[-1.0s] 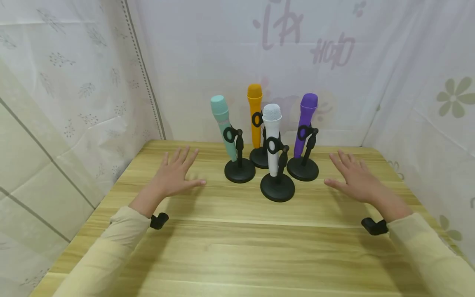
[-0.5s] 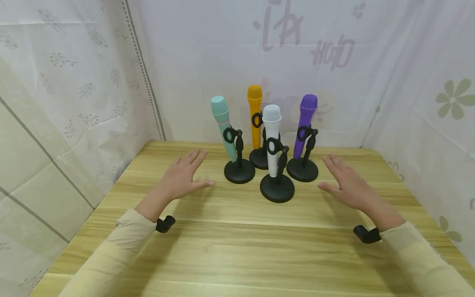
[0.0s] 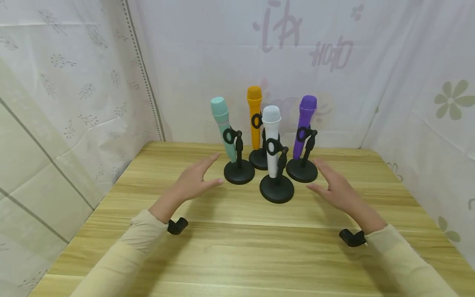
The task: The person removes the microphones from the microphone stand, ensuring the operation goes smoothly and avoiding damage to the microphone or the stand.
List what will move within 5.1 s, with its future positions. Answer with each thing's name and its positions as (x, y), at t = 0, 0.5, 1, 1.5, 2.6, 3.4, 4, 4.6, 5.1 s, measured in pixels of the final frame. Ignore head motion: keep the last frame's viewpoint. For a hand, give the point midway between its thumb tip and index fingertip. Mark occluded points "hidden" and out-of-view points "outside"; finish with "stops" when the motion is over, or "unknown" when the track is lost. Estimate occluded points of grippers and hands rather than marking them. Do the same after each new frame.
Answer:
left hand: (216, 167) (232, 166) (241, 158) (249, 147) (263, 132) (268, 131) (268, 131) (268, 132) (267, 135)
right hand: (306, 172) (297, 170) (289, 167) (283, 165) (278, 160) stops

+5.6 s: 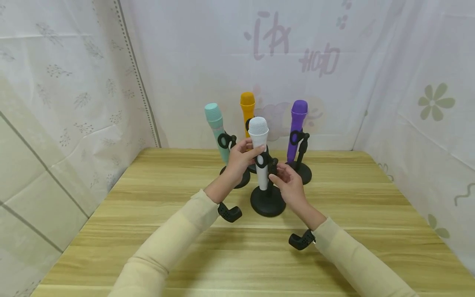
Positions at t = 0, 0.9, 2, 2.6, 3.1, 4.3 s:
white microphone: (260, 153) (246, 163) (234, 169) (234, 169) (233, 169) (233, 165)
black microphone stand: (270, 186) (258, 195) (248, 199) stops
left hand: (256, 144) (240, 154) (228, 160) (228, 161) (227, 161) (225, 156)
right hand: (266, 171) (253, 181) (241, 186) stops

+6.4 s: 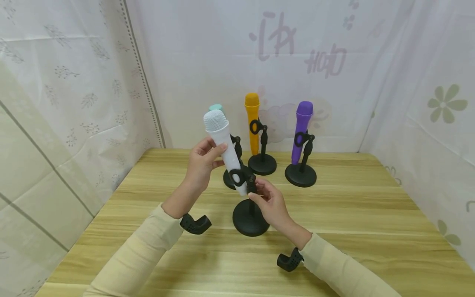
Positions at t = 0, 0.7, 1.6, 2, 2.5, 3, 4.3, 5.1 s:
white microphone: (229, 154) (225, 148) (219, 146) (216, 146) (212, 147) (209, 147) (183, 151) (176, 171)
left hand: (219, 142) (214, 135) (204, 133) (202, 134) (196, 135) (193, 135) (164, 139) (161, 155)

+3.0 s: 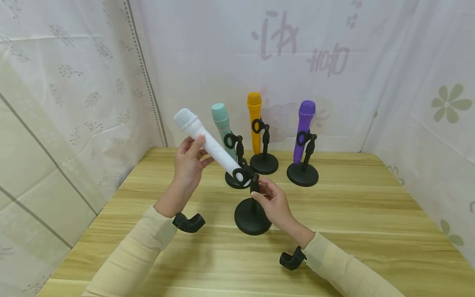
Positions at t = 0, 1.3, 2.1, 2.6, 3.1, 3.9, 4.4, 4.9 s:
white microphone: (212, 146) (186, 150) (178, 170) (171, 184) (154, 195) (130, 211) (123, 215) (120, 221)
black microphone stand: (254, 199) (255, 198) (255, 198) (255, 197) (245, 191) (218, 179) (202, 169) (193, 164)
left hand: (196, 134) (167, 138) (164, 154) (159, 166) (145, 176) (126, 192) (122, 196) (121, 203)
right hand: (247, 187) (248, 187) (249, 188) (248, 186) (238, 179) (209, 166) (191, 156) (180, 150)

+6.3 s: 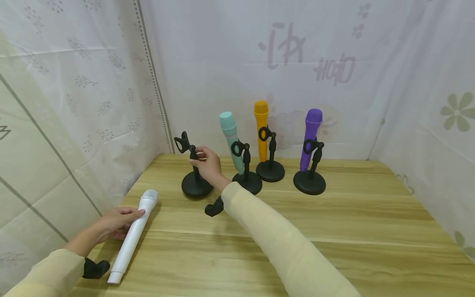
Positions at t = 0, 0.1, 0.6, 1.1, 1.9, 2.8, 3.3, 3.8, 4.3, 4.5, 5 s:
left hand: (137, 217) (137, 217) (138, 218) (138, 216) (136, 214) (134, 213) (130, 204) (130, 193) (147, 185) (157, 183) (179, 177)
right hand: (184, 156) (185, 157) (186, 159) (186, 158) (186, 158) (190, 159) (193, 162) (198, 166) (208, 170) (213, 171) (226, 173)

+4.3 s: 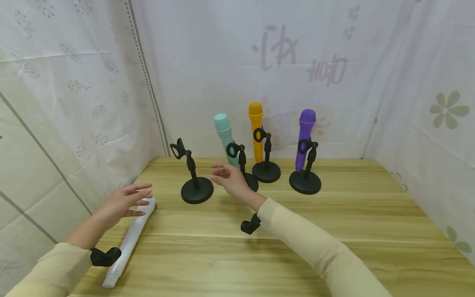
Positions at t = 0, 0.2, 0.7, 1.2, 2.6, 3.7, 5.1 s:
left hand: (143, 189) (152, 186) (174, 179) (192, 170) (214, 138) (221, 138) (225, 136)
right hand: (204, 172) (208, 173) (222, 174) (236, 171) (240, 155) (235, 153) (238, 155)

